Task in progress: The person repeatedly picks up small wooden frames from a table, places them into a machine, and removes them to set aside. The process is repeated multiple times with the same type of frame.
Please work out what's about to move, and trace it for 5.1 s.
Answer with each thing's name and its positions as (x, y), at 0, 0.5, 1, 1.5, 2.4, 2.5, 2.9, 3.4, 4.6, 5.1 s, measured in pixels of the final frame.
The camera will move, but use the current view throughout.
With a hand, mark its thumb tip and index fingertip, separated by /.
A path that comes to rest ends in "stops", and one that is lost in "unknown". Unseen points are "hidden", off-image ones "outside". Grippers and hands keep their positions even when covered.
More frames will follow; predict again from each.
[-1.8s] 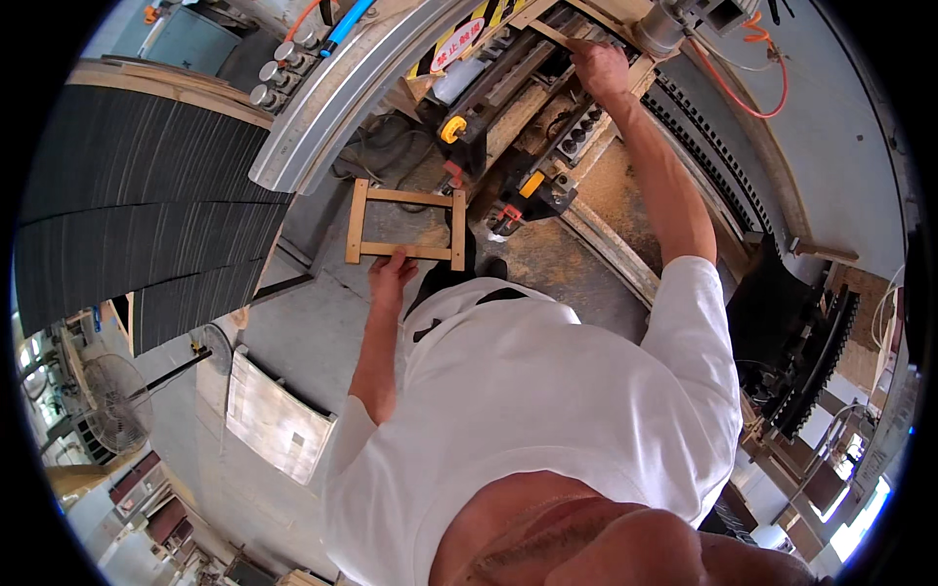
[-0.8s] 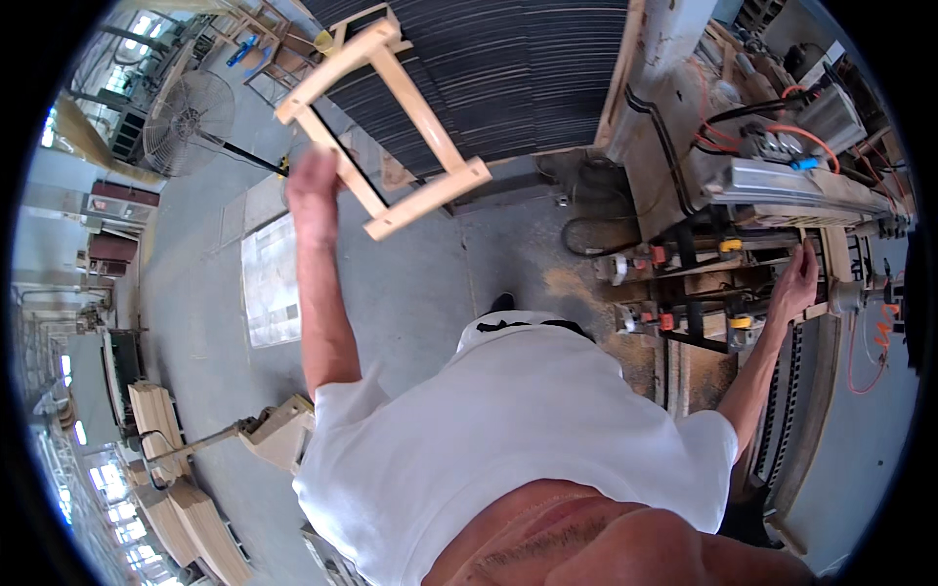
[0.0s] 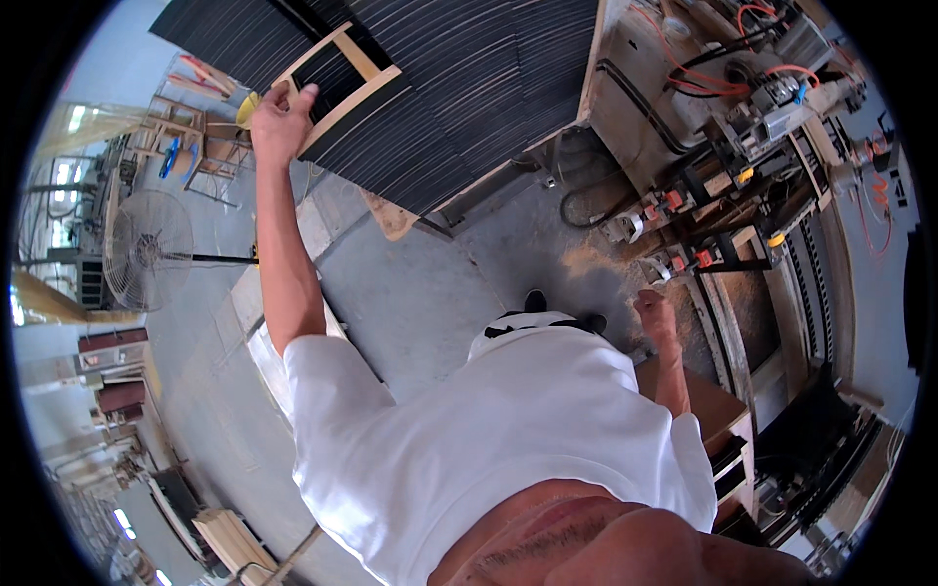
small wooden frame: (815, 158) (815, 158) (815, 158) (815, 158) (788, 203) (776, 209) (731, 221) (678, 219) (360, 156) (330, 78)
small wooden frame: (731, 472) (731, 472) (742, 490) (732, 485) (837, 229) (824, 196) (809, 165) stops
left hand: (315, 89)/(301, 87) (364, 103)/(355, 80) (611, 207)/(610, 193) (743, 214)/(741, 205) (762, 200)/(760, 206) (747, 210)/(745, 217) (693, 227)/(694, 235) (651, 234)/(646, 239) (312, 201)/(329, 199) (280, 92)/(286, 99)
right hand: (637, 304)/(639, 294) (654, 325)/(657, 316) (729, 440)/(742, 440) (699, 483)/(708, 482) (810, 255)/(813, 247) (804, 223)/(804, 214) (797, 184)/(795, 174) (800, 176)/(798, 164) (793, 156)/(795, 148) (654, 239)/(652, 231)

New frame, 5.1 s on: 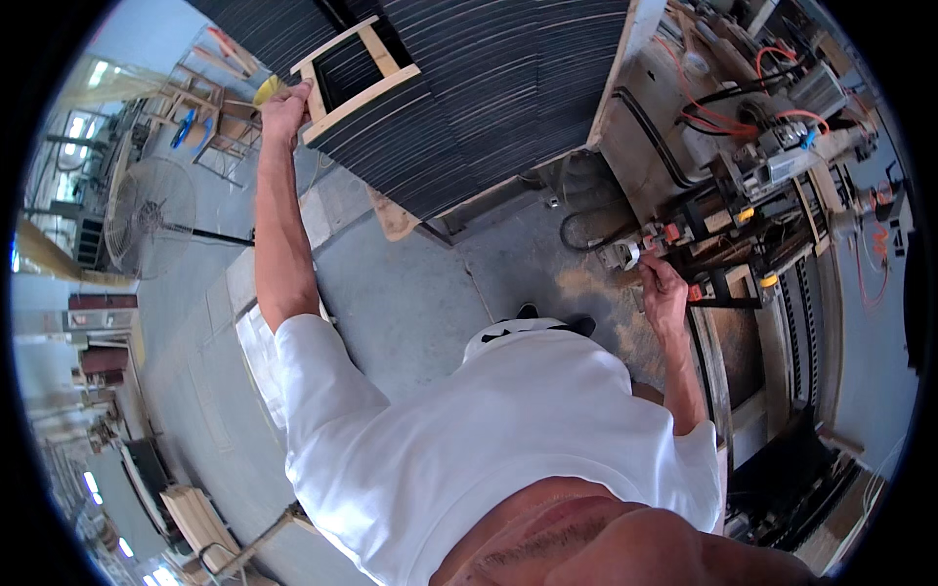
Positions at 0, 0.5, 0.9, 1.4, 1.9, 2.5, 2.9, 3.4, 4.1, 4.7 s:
small wooden frame: (352, 76) (354, 71) (367, 97) (362, 81) stops
small wooden frame: (815, 205) (815, 205) (815, 205) (815, 205) (815, 205) (784, 237) (743, 256) (693, 249) (666, 246) (379, 153)
small wooden frame: (704, 507) (704, 507) (704, 507) (685, 509) (726, 499) (822, 269) (805, 212) (811, 204) (807, 195) (813, 208)
left hand: (302, 83)/(306, 92) (380, 104)/(376, 86) (442, 83)/(423, 61) (708, 272)/(708, 260) (791, 213)/(781, 215) (758, 233)/(756, 240) (703, 255)/(701, 262) (659, 257)/(657, 261) (641, 264)/(637, 258) (322, 189)/(329, 177)
right hand: (646, 269)/(645, 261) (646, 306)/(647, 298) (701, 381)/(708, 372) (671, 500)/(682, 503) (701, 498)/(711, 498) (801, 287)/(806, 277) (790, 224)/(790, 210) (795, 215)/(794, 203) (798, 213)/(796, 203) (777, 208)/(779, 197)

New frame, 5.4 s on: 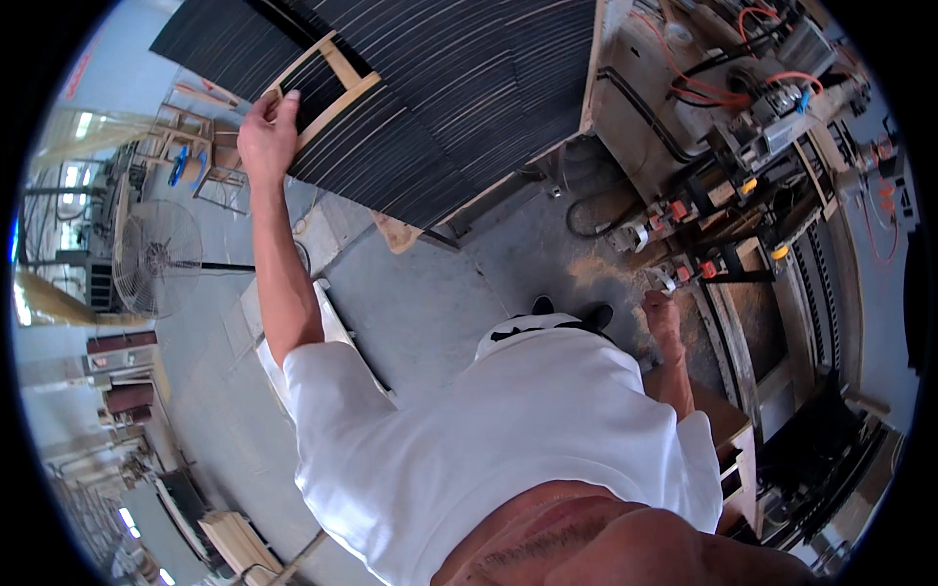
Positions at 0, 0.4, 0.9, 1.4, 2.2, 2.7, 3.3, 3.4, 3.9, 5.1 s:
small wooden frame: (821, 164) (821, 164) (821, 164) (821, 164) (807, 168) (763, 228) (707, 234) (693, 230) (659, 225) (311, 94)
small wooden frame: (736, 472) (736, 472) (736, 472) (718, 486) (836, 318) (808, 177) (815, 167) stops
left hand: (304, 98)/(285, 98) (359, 102)/(335, 82) (605, 208)/(608, 195) (721, 273)/(722, 262) (787, 160)/(786, 165) (725, 230)/(725, 237) (670, 250)/(669, 252) (659, 249)/(658, 251) (629, 248)/(627, 247) (265, 107)/(273, 118)
right hand: (643, 301)/(645, 292) (649, 313)/(650, 306) (743, 409)/(755, 403) (693, 483)/(697, 486) (805, 342)/(814, 338) (795, 199)/(795, 186) (801, 178)/(799, 167) (801, 178)/(798, 166) (801, 178)/(799, 166) (658, 265)/(659, 251)

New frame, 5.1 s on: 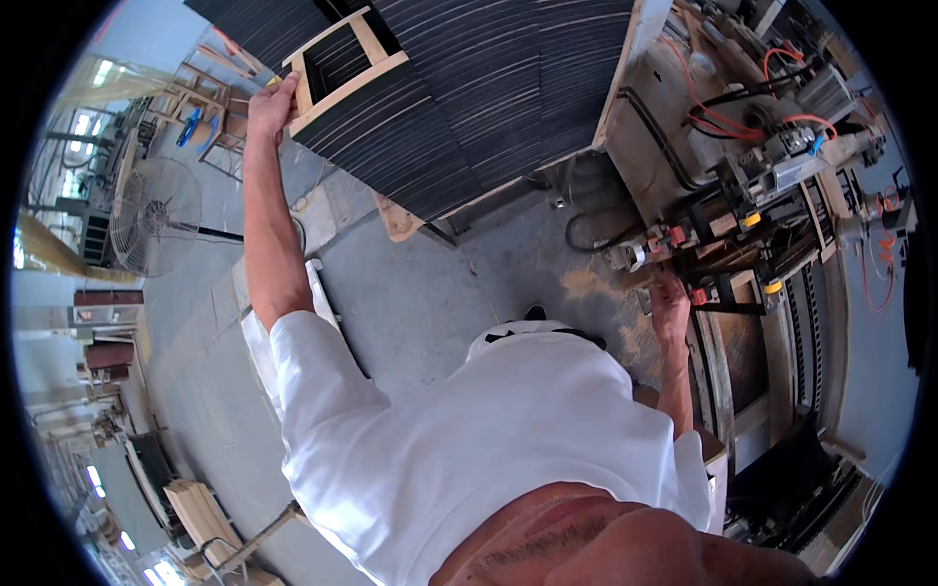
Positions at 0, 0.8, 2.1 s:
small wooden frame: hidden (678, 515) (799, 392)
left hand: (296, 73)/(301, 86) (619, 306)/(620, 302) (803, 208)/(797, 214)
right hand: (655, 287)/(658, 274) (685, 486)/(695, 492) (775, 411)/(786, 405)

